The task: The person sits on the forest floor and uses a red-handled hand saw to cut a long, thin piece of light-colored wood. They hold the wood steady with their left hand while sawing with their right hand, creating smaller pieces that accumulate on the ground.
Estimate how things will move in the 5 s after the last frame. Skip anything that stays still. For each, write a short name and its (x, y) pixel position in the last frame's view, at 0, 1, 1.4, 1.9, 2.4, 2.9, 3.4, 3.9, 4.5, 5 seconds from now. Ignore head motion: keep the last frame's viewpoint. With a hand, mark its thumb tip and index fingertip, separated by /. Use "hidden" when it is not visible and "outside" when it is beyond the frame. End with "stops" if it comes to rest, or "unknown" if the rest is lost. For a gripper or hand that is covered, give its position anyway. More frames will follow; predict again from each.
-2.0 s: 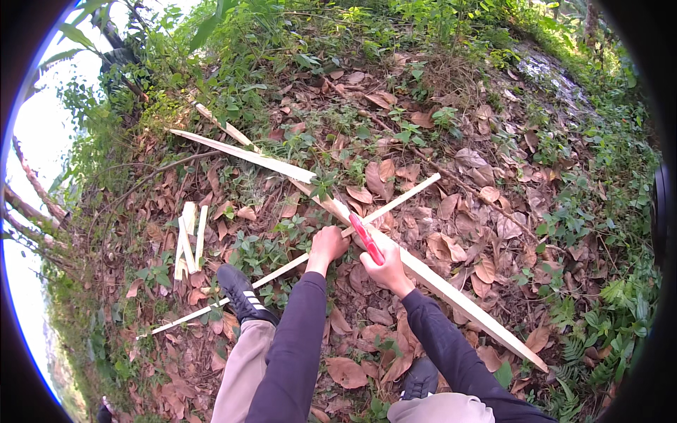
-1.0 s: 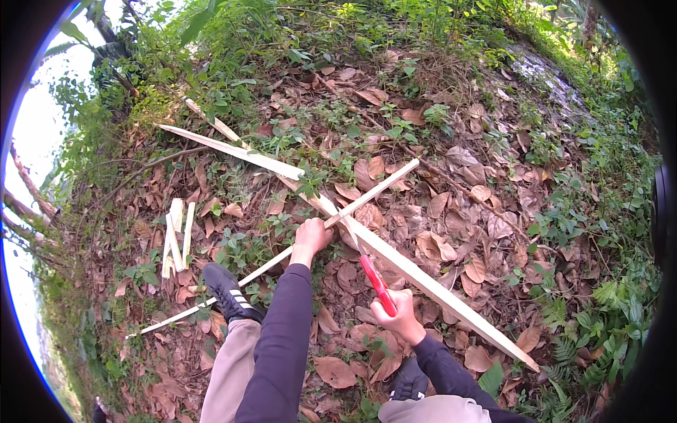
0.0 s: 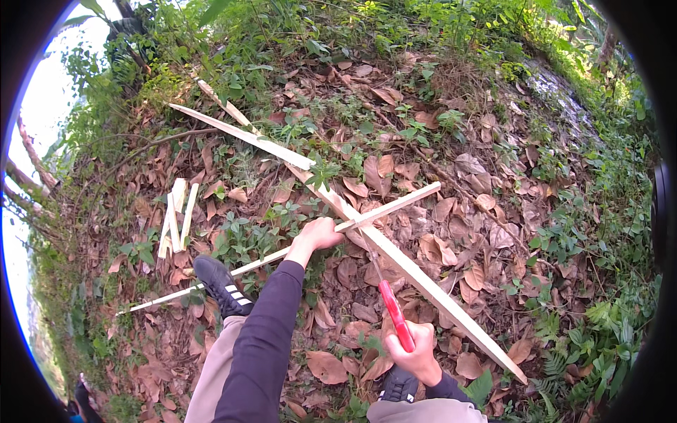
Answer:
red-handled hand saw: (385, 288) (388, 287) (390, 274) (390, 289) (383, 273) (382, 269) (395, 291) (385, 278) (393, 287) (399, 274)
long thin wood strip: (281, 254) (292, 250) (296, 248) (297, 250) (298, 248) stops
right hand: (393, 332)/(398, 338) (394, 332)/(398, 335) (395, 320)/(401, 329) (393, 328)/(398, 333) (388, 316)/(395, 323) (386, 316)/(393, 324) (393, 325)/(401, 333) (390, 323)/(395, 329) (394, 326)/(400, 333) (404, 313)/(409, 324)

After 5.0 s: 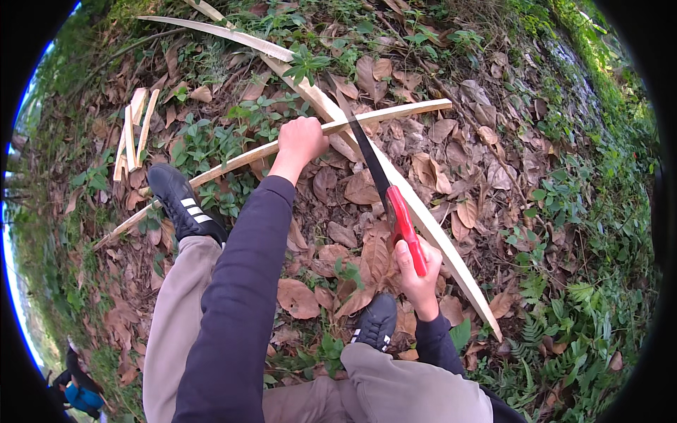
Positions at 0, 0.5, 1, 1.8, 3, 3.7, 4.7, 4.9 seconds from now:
red-handled hand saw: (394, 194) (387, 195) (383, 198) (373, 175) (364, 152) (379, 186) (375, 209) (385, 201)
right hand: (396, 244)/(399, 257) (382, 244)/(390, 255) (384, 241)/(389, 254) (376, 222)/(377, 228) (368, 208)/(370, 212) (380, 236)/(381, 242) (375, 261)/(377, 266) (383, 246)/(392, 259)

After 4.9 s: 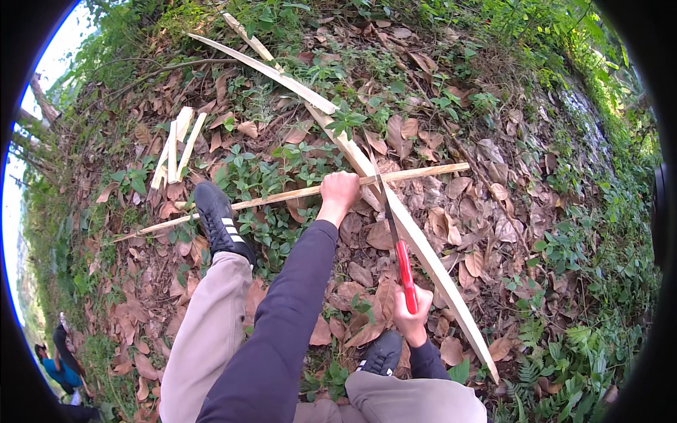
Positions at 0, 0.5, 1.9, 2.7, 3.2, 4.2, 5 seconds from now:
red-handled hand saw: (401, 247) (389, 205) (387, 206) (394, 233) (394, 233) (384, 202) (400, 262)
right hand: (396, 286)/(402, 297) (389, 255)/(394, 266) (388, 253)/(389, 261) (392, 276)/(395, 284) (390, 276)/(391, 279) (386, 252)/(388, 258) (397, 298)/(402, 308)

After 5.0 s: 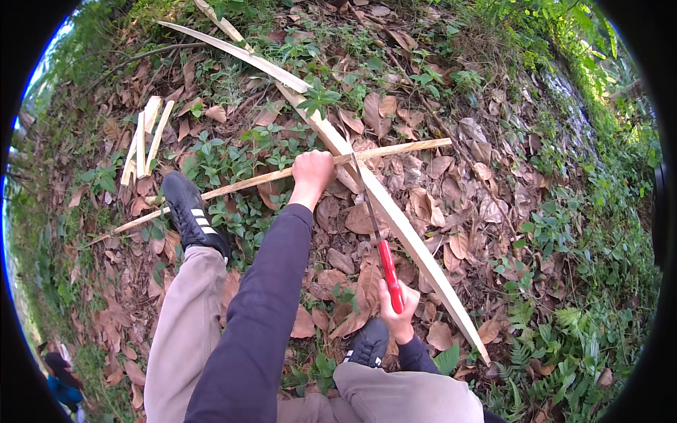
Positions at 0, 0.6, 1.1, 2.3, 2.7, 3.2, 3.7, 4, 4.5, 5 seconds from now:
red-handled hand saw: (383, 247) (372, 215) (386, 252) (370, 219) (367, 217) (378, 248) (383, 249) (381, 248) (373, 216) (373, 223)
right hand: (381, 285)/(387, 296) (377, 275)/(379, 278) (381, 287)/(382, 283) (370, 264)/(371, 266) (368, 264)/(369, 266) (373, 282)/(372, 283) (382, 287)/(380, 289) (378, 288)/(377, 290) (371, 263)/(372, 265) (367, 264)/(369, 271)

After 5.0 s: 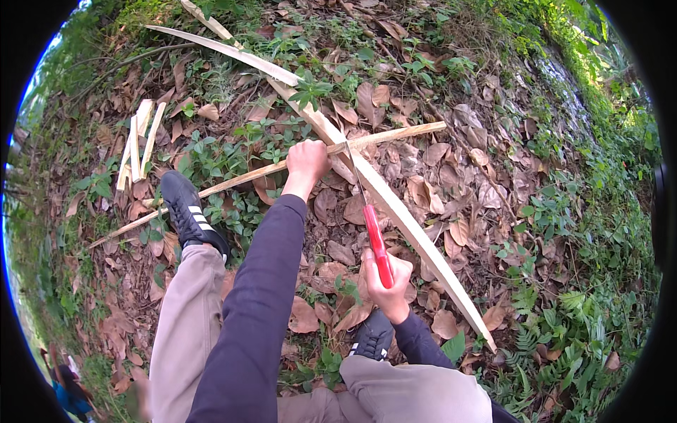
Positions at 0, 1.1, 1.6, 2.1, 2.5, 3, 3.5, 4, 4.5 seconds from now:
red-handled hand saw: (369, 213) (362, 184) (366, 210) (377, 232) (378, 233) (369, 198) (373, 221) (387, 244) (360, 184)
right hand: (366, 255)/(369, 262) (373, 227)/(370, 238) (379, 250)/(375, 263) (372, 267)/(378, 276) (367, 279)/(379, 285) (371, 250)/(377, 261) (376, 269)/(380, 275) (384, 279)/(387, 285) (365, 243)/(366, 245)

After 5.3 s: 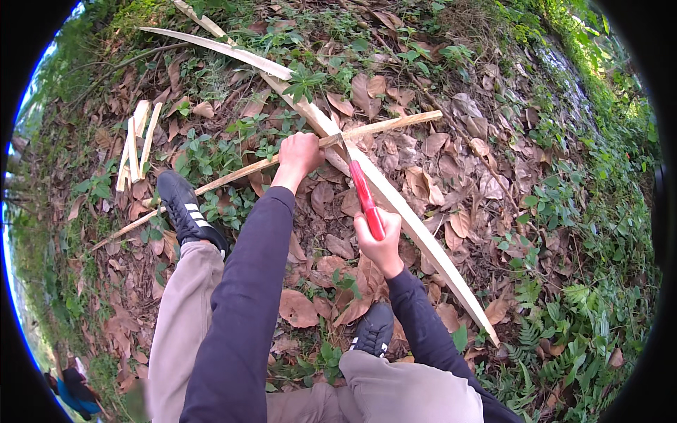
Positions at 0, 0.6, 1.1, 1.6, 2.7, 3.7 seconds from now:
red-handled hand saw: (354, 168) (384, 249) (368, 207) (348, 162) (349, 165) (363, 198)
right hand: (363, 228)/(365, 233) (378, 281)/(380, 284) (370, 251)/(370, 256) (356, 222)/(360, 227) (355, 216)/(360, 227) (371, 251)/(372, 252)

